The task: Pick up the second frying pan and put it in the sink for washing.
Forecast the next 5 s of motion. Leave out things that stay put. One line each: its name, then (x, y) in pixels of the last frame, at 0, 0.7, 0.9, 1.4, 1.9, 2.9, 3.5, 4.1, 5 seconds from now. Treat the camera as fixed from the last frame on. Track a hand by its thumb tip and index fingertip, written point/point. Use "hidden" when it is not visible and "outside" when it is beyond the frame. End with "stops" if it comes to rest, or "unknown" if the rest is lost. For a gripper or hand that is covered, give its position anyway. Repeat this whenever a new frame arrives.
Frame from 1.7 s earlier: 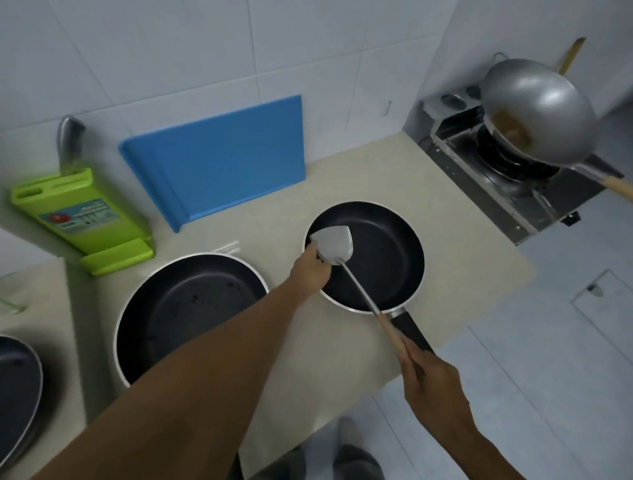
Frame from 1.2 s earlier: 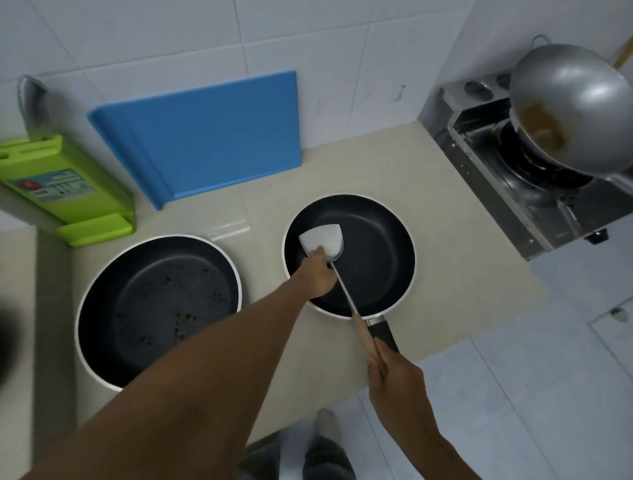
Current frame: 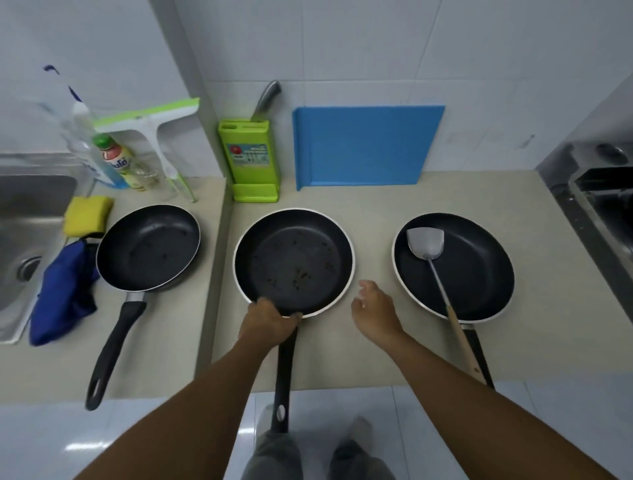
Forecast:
large black frying pan with white rim and purple underside: (294, 263) (290, 264) (290, 267) (269, 236) (63, 255) outside outside outside outside
left hand: (302, 314)/(276, 306) (289, 334)/(286, 335) (289, 339)/(286, 341) (230, 313)/(239, 328) outside/(8, 372) outside outside outside outside
right hand: (358, 300)/(360, 284) (340, 288)/(343, 272) (343, 288)/(343, 272) (326, 277)/(329, 257) (115, 293)/(105, 275) outside outside outside outside

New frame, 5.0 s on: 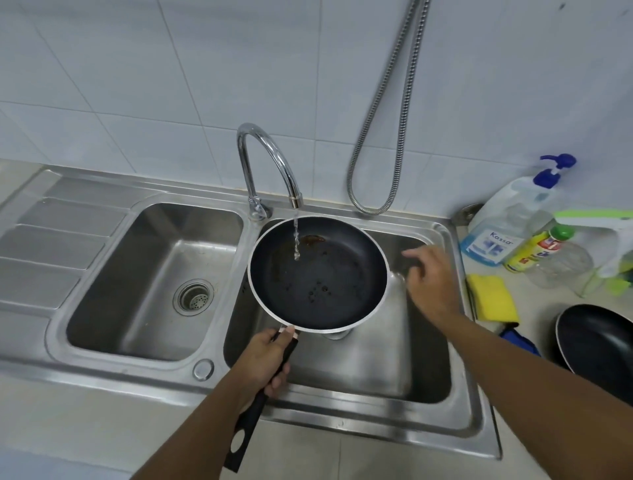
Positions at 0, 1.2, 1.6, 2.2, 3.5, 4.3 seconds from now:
large black frying pan with white rim and purple underside: (318, 273) (320, 261) (317, 276) (318, 267) (328, 276) (340, 272)
yellow sponge: (493, 298) (417, 222) (354, 219) (314, 185) (304, 248) (333, 225)
left hand: (292, 325)/(291, 348) (292, 319)/(295, 338) (285, 323)/(288, 346) (287, 319)/(287, 336) (298, 330)/(296, 351) (305, 331)/(305, 344)
right hand: (417, 270)/(407, 256) (416, 228)/(422, 213) (348, 217)/(350, 201) (295, 193)/(299, 181) (302, 260)/(301, 245) (329, 231)/(334, 231)

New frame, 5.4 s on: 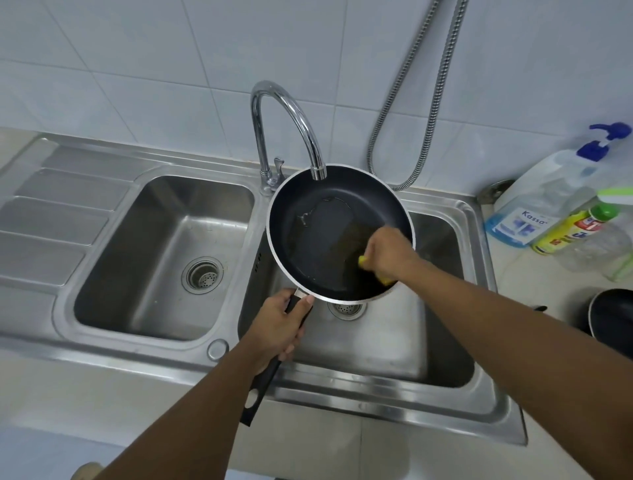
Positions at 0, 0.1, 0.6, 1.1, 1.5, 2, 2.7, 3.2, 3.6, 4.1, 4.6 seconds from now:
large black frying pan with white rim and purple underside: (340, 235) (342, 238) (348, 235) (351, 238) (360, 234) (371, 230) (371, 251) (362, 253) (354, 252) (342, 258) (339, 254)
yellow sponge: (372, 267) (374, 231) (305, 257) (300, 255) (320, 237) (337, 241) (361, 246) (465, 250) (518, 276) stops
left hand: (311, 293)/(310, 299) (313, 297)/(312, 304) (318, 296)/(318, 303) (318, 297)/(317, 305) (324, 292)/(323, 297) (333, 292)/(333, 294) (331, 310)/(327, 307) (326, 310)/(319, 307) (323, 309)/(321, 313) (310, 318)/(308, 328) (306, 310)/(307, 317)
right hand: (364, 263)/(371, 263) (380, 235)/(379, 235) (305, 272)/(292, 261) (301, 265)/(296, 249) (314, 230)/(313, 224) (336, 205)/(340, 226) (348, 242)/(364, 226) (452, 253)/(467, 240) (450, 249)/(453, 231) (292, 165)/(288, 157) (285, 170)/(271, 172)

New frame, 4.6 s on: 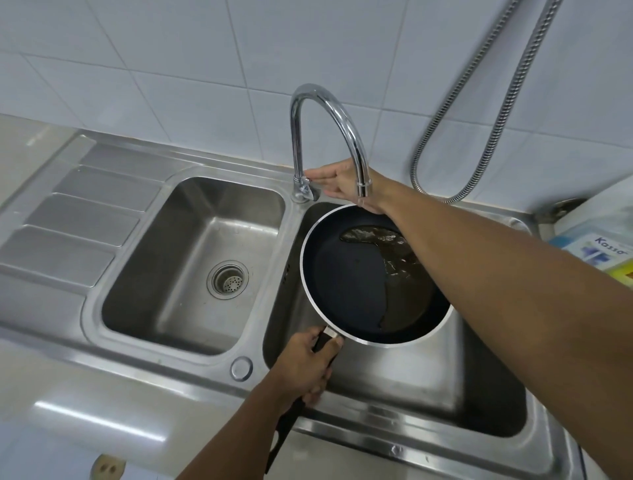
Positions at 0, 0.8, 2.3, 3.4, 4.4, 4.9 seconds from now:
large black frying pan with white rim and purple underside: (377, 275) (382, 259) (377, 256) (362, 255) (375, 247) (378, 254)
left hand: (339, 336)/(338, 343) (345, 326)/(345, 321) (344, 327)/(344, 324) (332, 319)/(329, 313) (346, 320)/(343, 308) (343, 325)/(344, 320)
right hand: (323, 180)/(307, 181) (413, 240)/(399, 224) (341, 238)/(363, 212) (368, 319)/(351, 307) (354, 245)/(379, 227) (372, 242)/(396, 226)

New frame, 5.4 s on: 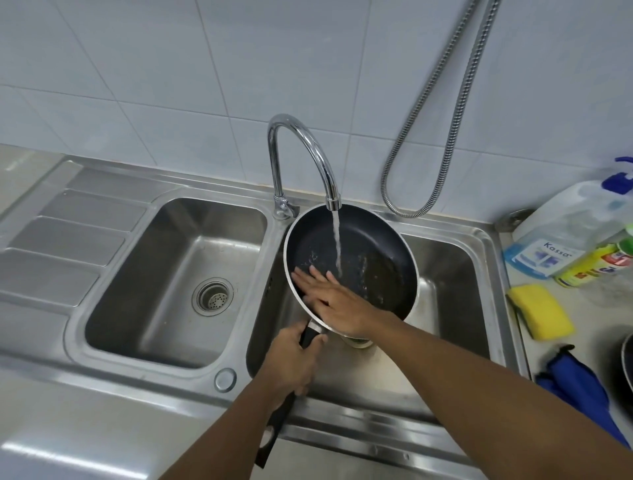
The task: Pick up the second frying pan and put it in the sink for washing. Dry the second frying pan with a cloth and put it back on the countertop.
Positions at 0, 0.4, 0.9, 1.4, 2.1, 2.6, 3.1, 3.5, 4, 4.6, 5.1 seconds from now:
large black frying pan with white rim and purple underside: (351, 271) (365, 287) (342, 270) (340, 277) (317, 304) (327, 284) (377, 287) (420, 288) (424, 282) (418, 305) (395, 284)
blue cloth: (581, 390) (581, 390) (581, 390) (581, 390) (581, 390) (581, 390) (581, 390) (581, 390) outside (468, 368) (410, 364)
small chrome faucet handle: (294, 209) (294, 209) (294, 209) (294, 209) (282, 202) (292, 194) stops
left hand: (322, 333)/(322, 339) (324, 347)/(324, 354) (307, 328)/(308, 325) (306, 337)/(307, 337) (290, 354)/(292, 346) (292, 344)/(292, 334) (315, 335)/(316, 305) (355, 339)/(350, 334) (396, 349)/(392, 360) (380, 381)/(369, 383) (361, 361)/(351, 360)
right hand: (308, 297)/(294, 272) (340, 267)/(346, 242) (350, 331)/(331, 326) (327, 303)/(314, 298) (279, 201)/(277, 197) (329, 266)/(307, 259) (416, 361)/(408, 328) (453, 375)/(445, 334) (559, 419)/(564, 385) (370, 331)/(362, 296) (355, 323)/(329, 291)

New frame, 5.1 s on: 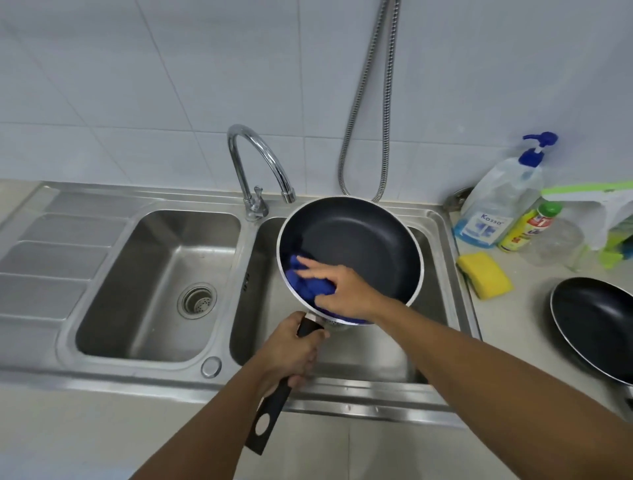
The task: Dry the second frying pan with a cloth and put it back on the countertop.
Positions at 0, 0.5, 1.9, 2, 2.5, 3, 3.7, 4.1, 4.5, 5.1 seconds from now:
large black frying pan with white rim and purple underside: (350, 260) (361, 258) (363, 264) (355, 264) (367, 257) (389, 272) (379, 283) (376, 270) (387, 274) (453, 279)
blue cloth: (315, 287) (403, 236) (360, 306) (394, 295) (372, 327) (393, 250) (420, 270) (360, 306) (492, 320) (570, 361)
left hand: (325, 330)/(318, 331) (333, 332)/(331, 324) (337, 336)/(337, 330) (333, 336)/(330, 333) (347, 326)/(345, 320) (350, 344)/(349, 321) (346, 355)/(345, 348) (348, 338)/(347, 333) (375, 341)/(371, 343) (453, 367)/(443, 379)
right hand: (320, 299)/(295, 274) (398, 263)/(393, 237) (354, 312)/(342, 305) (382, 310)/(372, 302) (350, 303)/(342, 290) (383, 228)/(383, 218) (413, 264)/(397, 246) (355, 310)/(333, 290) (482, 331)/(473, 310) (527, 300)/(508, 290)

